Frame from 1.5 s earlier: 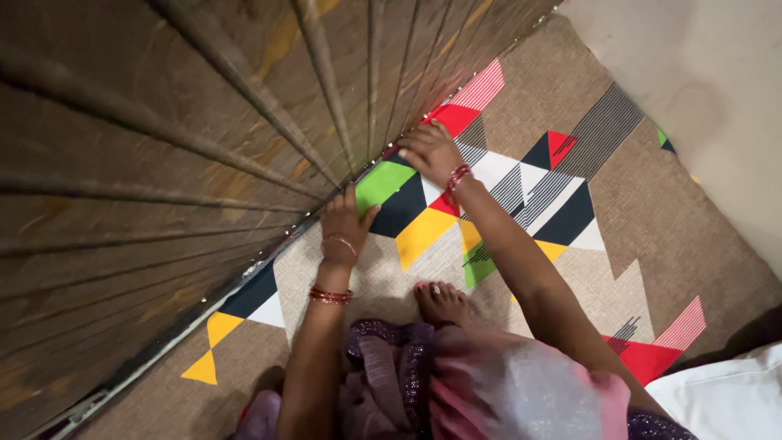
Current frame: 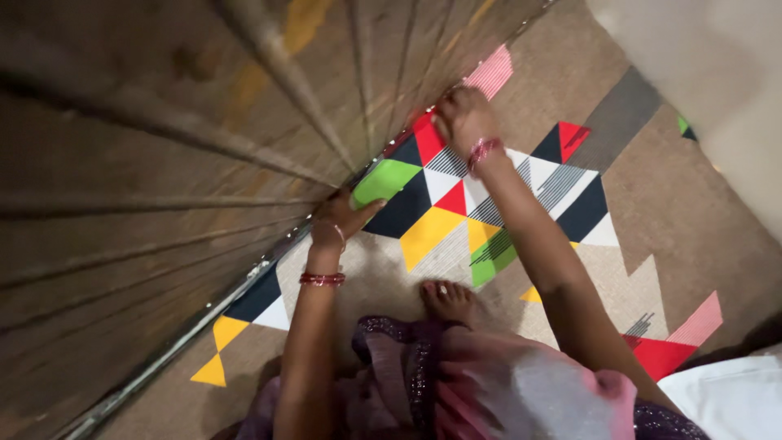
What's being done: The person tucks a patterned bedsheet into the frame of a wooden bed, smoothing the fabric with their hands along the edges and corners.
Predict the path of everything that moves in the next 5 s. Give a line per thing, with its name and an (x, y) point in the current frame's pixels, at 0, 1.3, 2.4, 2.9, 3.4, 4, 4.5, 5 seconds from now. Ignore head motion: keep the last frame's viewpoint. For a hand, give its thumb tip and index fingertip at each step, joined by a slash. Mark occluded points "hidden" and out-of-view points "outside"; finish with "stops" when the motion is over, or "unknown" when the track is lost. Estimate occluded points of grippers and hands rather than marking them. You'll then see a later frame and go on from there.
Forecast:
beige bedsheet with colourful geometric pattern: (513, 251) (359, 284) (281, 373) (291, 361) (291, 354) (297, 340) (296, 340) (283, 359)
left hand: (384, 203)/(351, 188) (293, 323)/(275, 275) (221, 336)/(183, 328) (217, 327)/(207, 323) (218, 309)/(219, 317) (220, 299)/(224, 298) (214, 304)/(219, 310) (206, 316)/(200, 317)
right hand: (437, 119)/(442, 109) (368, 200)/(354, 184) (254, 304)/(246, 282) (253, 288)/(264, 264) (250, 283)/(269, 258) (257, 280)/(280, 254) (262, 279)/(276, 255) (255, 276)/(252, 267)

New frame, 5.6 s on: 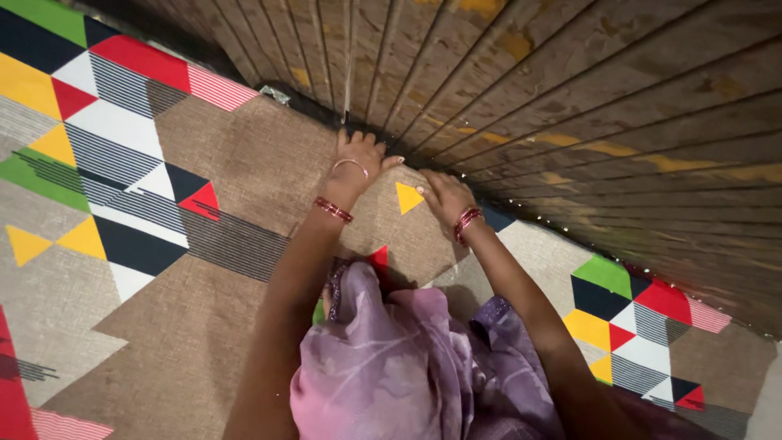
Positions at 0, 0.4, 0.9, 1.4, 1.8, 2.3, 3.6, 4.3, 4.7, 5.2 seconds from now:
beige bedsheet with colourful geometric pattern: (250, 269) (244, 274) (241, 273) (212, 271) (194, 257) (171, 224) (141, 258) (141, 258) (141, 258) (161, 197)
left hand: (400, 159)/(380, 150) (378, 150)/(357, 142) (361, 141)/(328, 113) (338, 116)/(321, 116) (276, 93)/(273, 95) (275, 88)/(271, 96) (330, 213)/(296, 167) (323, 210)/(290, 162) (335, 218)/(301, 170) (304, 175)/(307, 134)
right hand: (420, 191)/(422, 171) (404, 194)/(406, 168) (392, 193)/(396, 166) (394, 192)/(399, 166) (394, 191)/(399, 166) (391, 189)/(402, 165) (375, 200)/(392, 158) (382, 199)/(398, 161) (382, 196)/(399, 160) (395, 186)/(404, 161)

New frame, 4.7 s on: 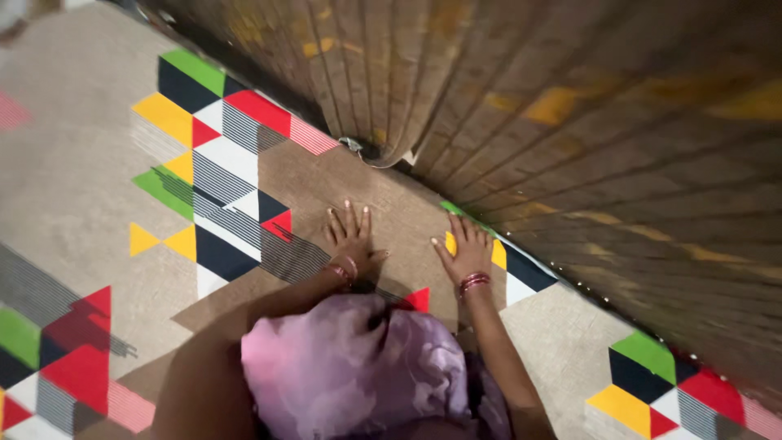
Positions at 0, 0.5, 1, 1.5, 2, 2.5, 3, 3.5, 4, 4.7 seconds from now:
beige bedsheet with colourful geometric pattern: (232, 244) (252, 216) (366, 241) (325, 244) (339, 255) (334, 257) stops
left hand: (387, 256)/(365, 209) (368, 215)/(377, 180) (387, 184)/(380, 167) (373, 195)/(388, 164) (364, 160)/(358, 133) (362, 155)/(358, 138) (365, 153)/(359, 130) (361, 150)/(351, 128) (348, 139)/(340, 113) (348, 121)/(341, 118)
right hand: (433, 243)/(453, 213) (447, 235)/(457, 215) (458, 237)/(470, 221) (374, 182)/(392, 162) (407, 189)/(423, 171) (406, 190)/(405, 177) (410, 184)/(417, 171) (402, 187)/(415, 177) stops

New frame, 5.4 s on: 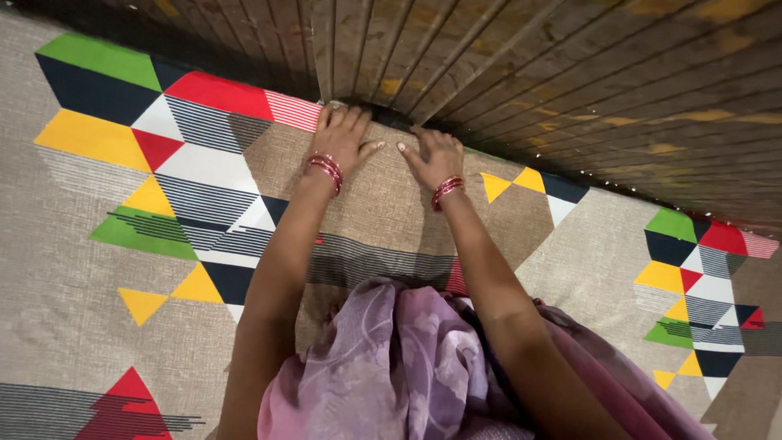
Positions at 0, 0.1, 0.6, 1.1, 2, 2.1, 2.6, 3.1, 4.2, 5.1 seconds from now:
beige bedsheet with colourful geometric pattern: (360, 251) (361, 254) (365, 257) (363, 257) (353, 253) (351, 253) (321, 265) (227, 288) (202, 330) (149, 396)
left hand: (378, 136)/(364, 111) (383, 132)/(367, 113) (378, 118)/(361, 119) (378, 114)/(356, 125) (378, 115)/(361, 113) (378, 121)/(367, 106) (337, 131)/(321, 95) (318, 131)/(292, 96) (109, 374)/(56, 384) (106, 407)/(58, 419)
right hand: (404, 144)/(416, 130) (402, 140)/(417, 135) (391, 153)/(395, 127) (401, 145)/(416, 134) (379, 164)/(388, 127) (378, 163)/(387, 125) (360, 162)/(382, 121) (324, 178)/(336, 129) (305, 152)/(301, 84) (255, 122)/(225, 105)

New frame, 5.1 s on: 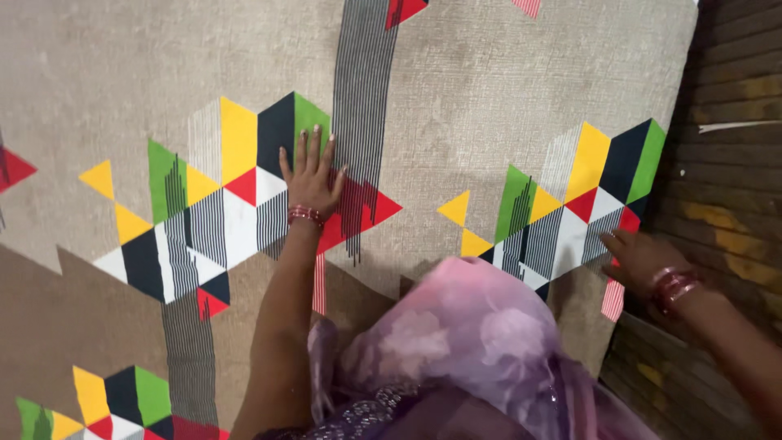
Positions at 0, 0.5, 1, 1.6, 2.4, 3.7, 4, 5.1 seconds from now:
beige bedsheet with colourful geometric pattern: (342, 208) (342, 208) (404, 182) (422, 155) (430, 136) (440, 101) (427, 80) (400, 10)
left hand: (344, 171)/(332, 136) (342, 160)/(326, 125) (516, 199)/(530, 147) (556, 174)/(573, 140) (550, 173)/(572, 148) (547, 177)/(565, 149) (543, 175)/(568, 146) (607, 118)/(633, 117)
right hand: (605, 272)/(608, 240) (517, 251)/(521, 221) (608, 230)/(627, 220) (590, 221)/(647, 202) (634, 146)/(658, 133) (631, 150)/(650, 136) (627, 150)/(649, 138) (596, 100)/(592, 82)

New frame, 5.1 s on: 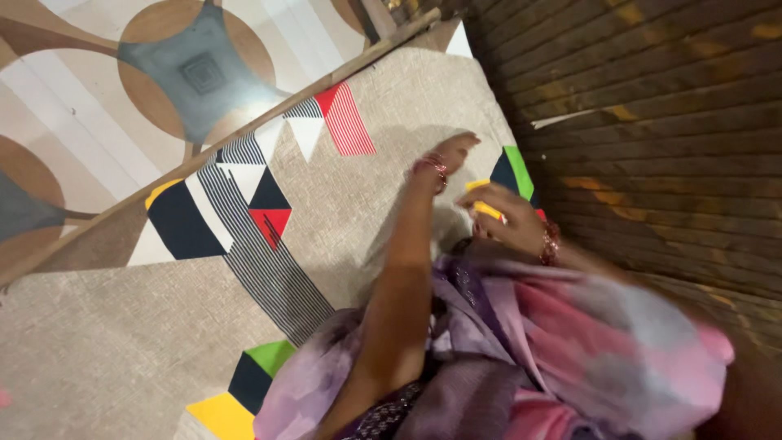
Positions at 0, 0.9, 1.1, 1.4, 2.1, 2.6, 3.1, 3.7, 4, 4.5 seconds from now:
beige bedsheet with colourful geometric pattern: (287, 251) (361, 200) (362, 199) (356, 208) (340, 228) (336, 226) (337, 219) (330, 224) (329, 227) (338, 219)
left hand: (470, 148)/(486, 137) (496, 148)/(496, 125) (501, 128)/(484, 125) (491, 130)/(481, 130) (465, 108)/(463, 80) (451, 78)/(438, 42) (453, 77)/(432, 37) stops
right hand: (475, 215)/(463, 204) (498, 154)/(494, 161) (493, 151)/(479, 151) (481, 153)/(466, 152) (470, 117)/(460, 112) (457, 86)/(452, 71) (456, 47)/(455, 24) (430, 52)/(429, 47) (431, 61)/(427, 54) (443, 33)/(427, 29)

